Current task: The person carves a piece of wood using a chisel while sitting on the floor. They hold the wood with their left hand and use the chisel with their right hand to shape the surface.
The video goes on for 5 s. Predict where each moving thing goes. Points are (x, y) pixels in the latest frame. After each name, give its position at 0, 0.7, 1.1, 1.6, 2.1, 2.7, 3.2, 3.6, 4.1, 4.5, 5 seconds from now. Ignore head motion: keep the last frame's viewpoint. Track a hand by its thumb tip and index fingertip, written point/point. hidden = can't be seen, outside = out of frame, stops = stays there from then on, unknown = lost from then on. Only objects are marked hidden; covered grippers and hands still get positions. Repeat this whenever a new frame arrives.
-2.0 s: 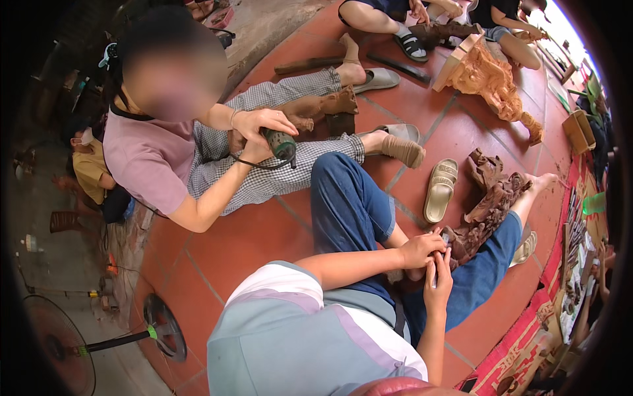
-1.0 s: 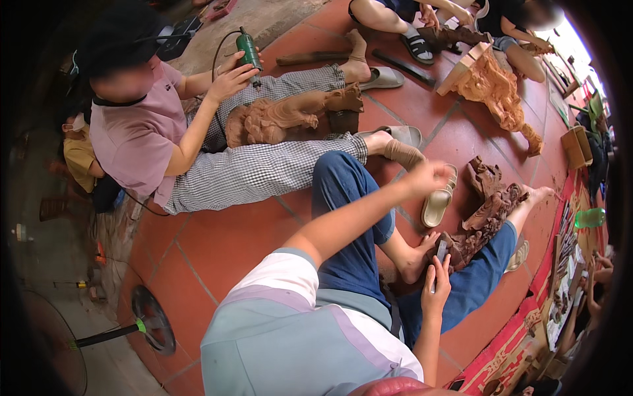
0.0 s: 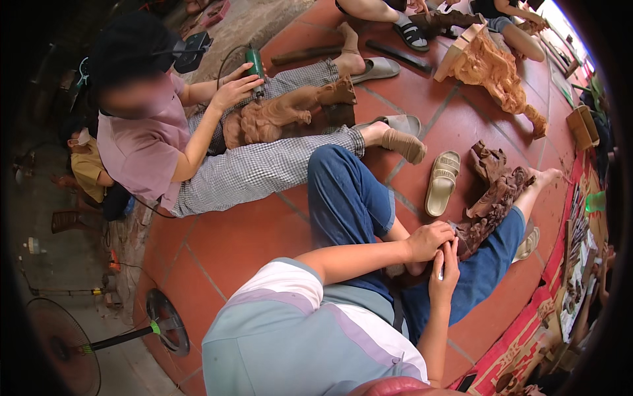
flat metal chisel: (443, 257) (443, 263) (441, 260) (440, 269) (440, 266) (439, 269) (448, 267) (445, 264) (432, 264) (439, 256) (433, 263)
left hand: (444, 248)/(450, 240) (442, 257)/(447, 249) (439, 259)/(448, 247) (439, 263)/(443, 255) (436, 259)/(442, 250) (436, 265)/(442, 257) (444, 259)/(449, 250) (439, 259)/(448, 250) (429, 258)/(438, 251) (438, 249)/(446, 241) (430, 256)/(439, 251)
right hand: (442, 252)/(446, 240) (443, 258)/(445, 246) (438, 261)/(443, 247) (436, 268)/(441, 255) (437, 261)/(439, 251) (435, 272)/(438, 259) (443, 264)/(446, 253) (441, 267)/(443, 256) (430, 268)/(436, 256) stops

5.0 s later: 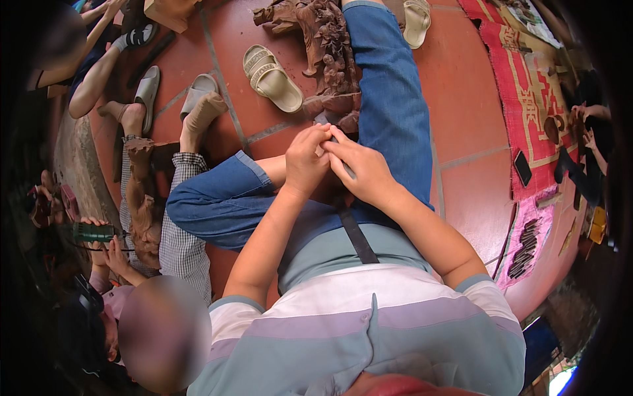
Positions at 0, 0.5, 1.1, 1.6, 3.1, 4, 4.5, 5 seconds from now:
flat metal chisel: (336, 150) (337, 154) (327, 138) (338, 151) (333, 137) (322, 148) (320, 143) (322, 138)
left hand: (330, 147)/(329, 134) (330, 147)/(328, 135) (320, 131)/(317, 119) (329, 150)/(330, 136) (324, 130)/(324, 118) (318, 143)/(321, 131) (317, 138)/(319, 132) (316, 133)/(316, 124)
right hand: (334, 158)/(326, 143) (333, 162)/(327, 147) (326, 147)/(316, 133) (337, 165)/(328, 150) (330, 152)/(323, 135) (319, 159)/(316, 144) (317, 158)/(317, 149) (316, 151)/(312, 133)

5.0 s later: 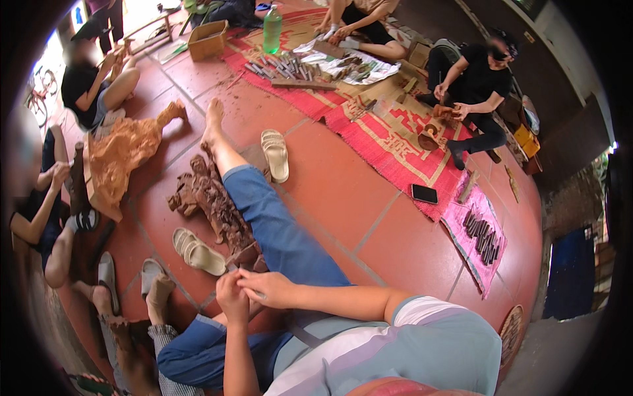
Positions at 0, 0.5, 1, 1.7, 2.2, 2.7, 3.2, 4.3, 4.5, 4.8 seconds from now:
flat metal chisel: (248, 283) (259, 288) (253, 278) (254, 281) (263, 288) (250, 293) (247, 290) (247, 295) (241, 291) (250, 293)
left hand: (243, 282)/(239, 275) (252, 285)/(248, 278) (249, 277)/(243, 270) (245, 275)/(240, 267) (256, 287)/(253, 279) (246, 284)/(240, 277) (252, 290)/(243, 283) (249, 290)/(242, 284) (244, 288)/(235, 281) (257, 293)/(249, 286)
right hand: (247, 294)/(239, 283) (261, 298)/(252, 289) (254, 287)/(244, 278) (250, 287)/(241, 276) (262, 297)/(253, 287) (250, 299)/(239, 289) (257, 305)/(249, 297) (256, 307)/(248, 300) (247, 306)/(238, 297) (257, 308)/(248, 301)

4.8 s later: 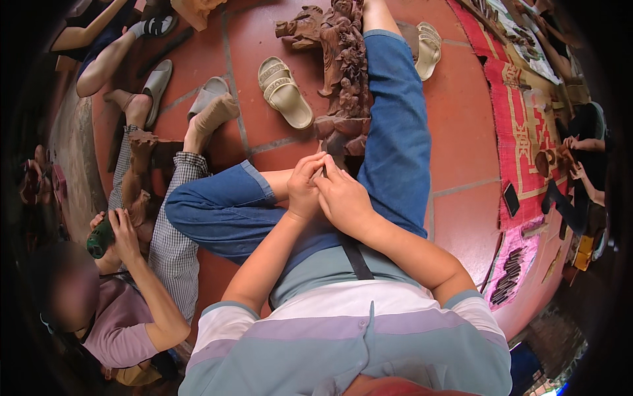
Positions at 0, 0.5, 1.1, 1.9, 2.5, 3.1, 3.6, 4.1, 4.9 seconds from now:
flat metal chisel: (323, 168) (324, 166) (331, 170) (340, 156) (339, 164) (443, 164) (525, 254) (490, 256) (417, 131)
dark brown carved wooden statue: (346, 71) (346, 71) (346, 71) (346, 71) (346, 71) (340, 73) (345, 72) (364, 77) (366, 84)
left hand: (329, 172)/(325, 160) (324, 153)/(319, 140) (328, 160)/(325, 149) (330, 151)/(334, 140) (330, 155)/(332, 145) (334, 149)/(302, 107) (332, 144)/(319, 103) (349, 146)/(338, 102) (349, 151)/(337, 107)
right hand: (322, 190)/(317, 177) (321, 178)/(313, 163) (326, 181)/(318, 165) (341, 170)/(333, 157) (338, 172)/(330, 158) (475, 166)/(467, 147) (532, 288)/(541, 282) (526, 275)/(529, 264) (442, 127)/(431, 117)

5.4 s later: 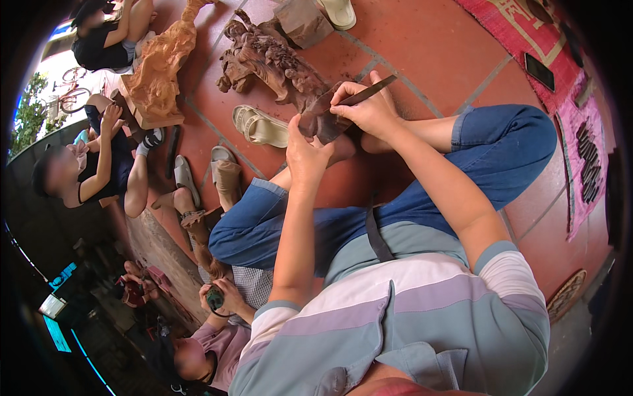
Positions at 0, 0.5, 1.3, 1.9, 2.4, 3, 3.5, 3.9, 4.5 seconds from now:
flat metal chisel: (360, 97) (366, 88) (344, 77) (349, 75) (350, 93) (351, 97) (345, 74) (336, 86) (328, 84)
dark brown carved wooden statue: (287, 75) (288, 73) (276, 68) stops
left hand: (330, 142)/(297, 118) (330, 144)/(296, 114) (382, 129)/(336, 89) (379, 130)/(349, 87) (381, 148)/(356, 108) (381, 150)/(358, 110) (376, 130)/(353, 87) (374, 141)/(347, 99) (370, 139)/(340, 99)
right hand: (335, 111)/(337, 107) (338, 103)/(343, 101) (326, 91)/(328, 90) (331, 90)/(332, 88) (334, 110)/(335, 106) (328, 114)/(333, 111) (325, 95)/(329, 91) (317, 105)/(322, 102) (315, 107)/(321, 101)

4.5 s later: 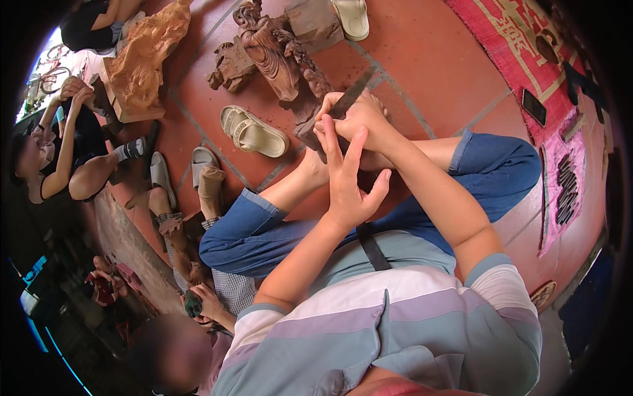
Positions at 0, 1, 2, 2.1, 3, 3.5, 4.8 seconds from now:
flat metal chisel: (344, 103) (348, 94) (367, 101) (371, 98) (359, 102) (353, 106) (341, 75)
left hand: (381, 168)/(362, 126) (380, 161)/(365, 121) (383, 165)/(380, 127) (382, 160)/(377, 119) (359, 172)/(352, 138) (340, 144)/(304, 120) (333, 144)/(303, 120)
right hand: (324, 123)/(329, 117) (328, 113)/(334, 110) (339, 113)/(343, 111) (341, 110)/(345, 108) (335, 112)/(340, 110) (330, 120)/(331, 114) (323, 97)/(324, 94)

